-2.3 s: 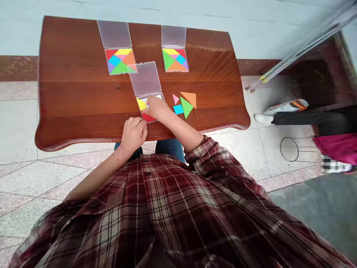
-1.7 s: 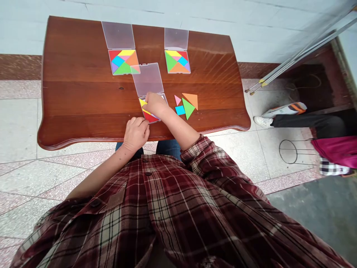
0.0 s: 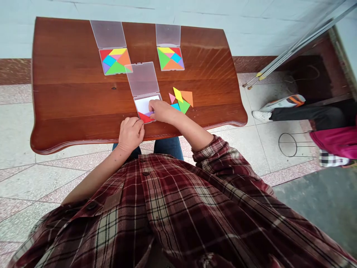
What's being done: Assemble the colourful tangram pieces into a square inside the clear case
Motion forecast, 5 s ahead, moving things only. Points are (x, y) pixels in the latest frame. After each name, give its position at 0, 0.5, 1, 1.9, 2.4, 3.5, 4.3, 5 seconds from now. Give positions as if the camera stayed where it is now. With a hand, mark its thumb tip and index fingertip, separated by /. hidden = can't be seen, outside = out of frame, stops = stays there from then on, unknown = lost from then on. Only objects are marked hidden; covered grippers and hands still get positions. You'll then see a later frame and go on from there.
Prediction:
small purple triangle piece: (149, 114) (184, 102) stops
red triangle piece: (144, 118) (144, 118) (144, 118) (141, 116) (141, 119) (152, 118) (161, 120) (161, 119)
right hand: (153, 117)/(149, 114) (185, 101)/(185, 101) (180, 105)/(179, 104) (142, 119)/(143, 114) (144, 122)/(140, 118) (151, 117)/(148, 119) (159, 118)/(156, 120) (175, 91)/(170, 93)

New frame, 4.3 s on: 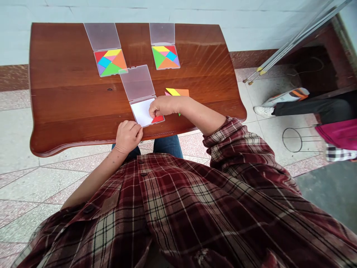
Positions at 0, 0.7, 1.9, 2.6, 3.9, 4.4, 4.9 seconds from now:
large orange triangle piece: (184, 92) hidden (188, 96) (195, 93) (185, 83) (140, 105) (141, 104)
right hand: (157, 117)/(154, 120) (171, 90)/(167, 92) (188, 101)/(191, 93) (195, 94)/(196, 94) (189, 86)/(187, 86) (148, 106)/(145, 108) (146, 109)/(142, 107)

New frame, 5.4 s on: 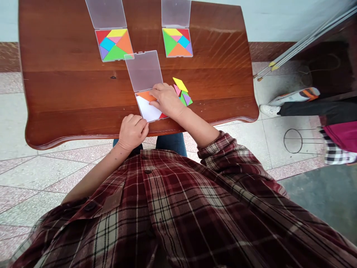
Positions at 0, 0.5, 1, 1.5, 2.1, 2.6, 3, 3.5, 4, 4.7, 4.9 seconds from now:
large green triangle piece: (184, 100) (184, 100) (182, 98) (188, 103) (198, 99) (146, 105) (143, 107) stops
right hand: (150, 101)/(149, 97) (189, 83)/(190, 85) (175, 106)/(184, 93) (183, 105)/(190, 91) (197, 90)/(198, 92) (141, 97)/(148, 100) (149, 103)/(148, 104) (153, 109)/(149, 107) (163, 100)/(157, 99) (179, 86)/(180, 82) (180, 87)/(183, 83)

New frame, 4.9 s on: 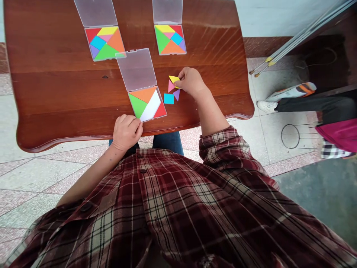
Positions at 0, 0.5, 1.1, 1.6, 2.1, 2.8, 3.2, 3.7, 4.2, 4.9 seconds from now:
yellow parallelogram piece: (175, 80) (158, 95) (146, 117) stops
blue square piece: (169, 98) (169, 98) (169, 98) (169, 98) (169, 98) (169, 98) (168, 100) (159, 97) (156, 102) (154, 102)
left hand: (140, 124)/(140, 126) (131, 119)/(133, 120) (130, 118)/(133, 121) (131, 119)/(133, 121) (131, 118)/(133, 122) (133, 119)/(134, 122) stops
right hand: (175, 86)/(177, 82) (162, 95)/(163, 95) (149, 112)/(147, 116) (153, 106)/(148, 111) (150, 113)/(147, 116) (168, 95)/(167, 93) (168, 105)/(166, 97) (160, 95)/(163, 94) (156, 99)/(156, 99) (160, 105)/(155, 102)

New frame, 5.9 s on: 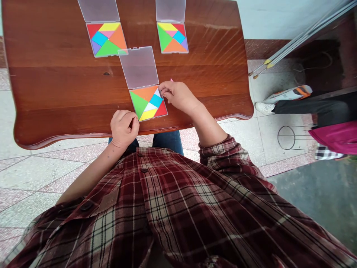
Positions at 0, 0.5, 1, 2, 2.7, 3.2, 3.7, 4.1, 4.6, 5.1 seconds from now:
small purple triangle piece: (178, 95) (178, 95) (178, 95) (178, 95) (180, 93) (177, 98) (148, 108) stops
small pink triangle piece: (171, 80) (172, 83) (167, 84) (169, 84) (168, 86) (168, 86) (168, 86) (168, 86) (168, 86) (171, 89)
right hand: (160, 93)/(159, 93) (167, 87)/(171, 84) (165, 84)/(169, 85) (168, 86)/(169, 85) (177, 100)/(178, 91) (174, 97)/(178, 98) (150, 104)/(148, 108) (151, 97)/(150, 100) (172, 84)/(174, 86) (165, 91)/(170, 88)

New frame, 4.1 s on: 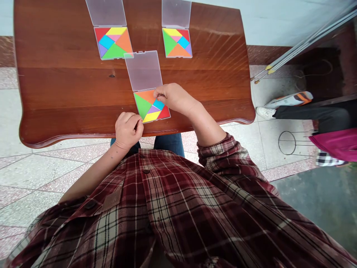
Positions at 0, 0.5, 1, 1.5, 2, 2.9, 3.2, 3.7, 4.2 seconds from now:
small pink triangle piece: (172, 89) (172, 89) (174, 92) (165, 94) (162, 92) stops
right hand: (154, 99)/(154, 103) (175, 87)/(177, 89) (168, 94)/(174, 91) (165, 92)/(166, 92) (168, 91)/(162, 92) (166, 90)/(161, 91) (165, 92)/(160, 93) (166, 88)/(163, 91) (169, 97)/(164, 99)

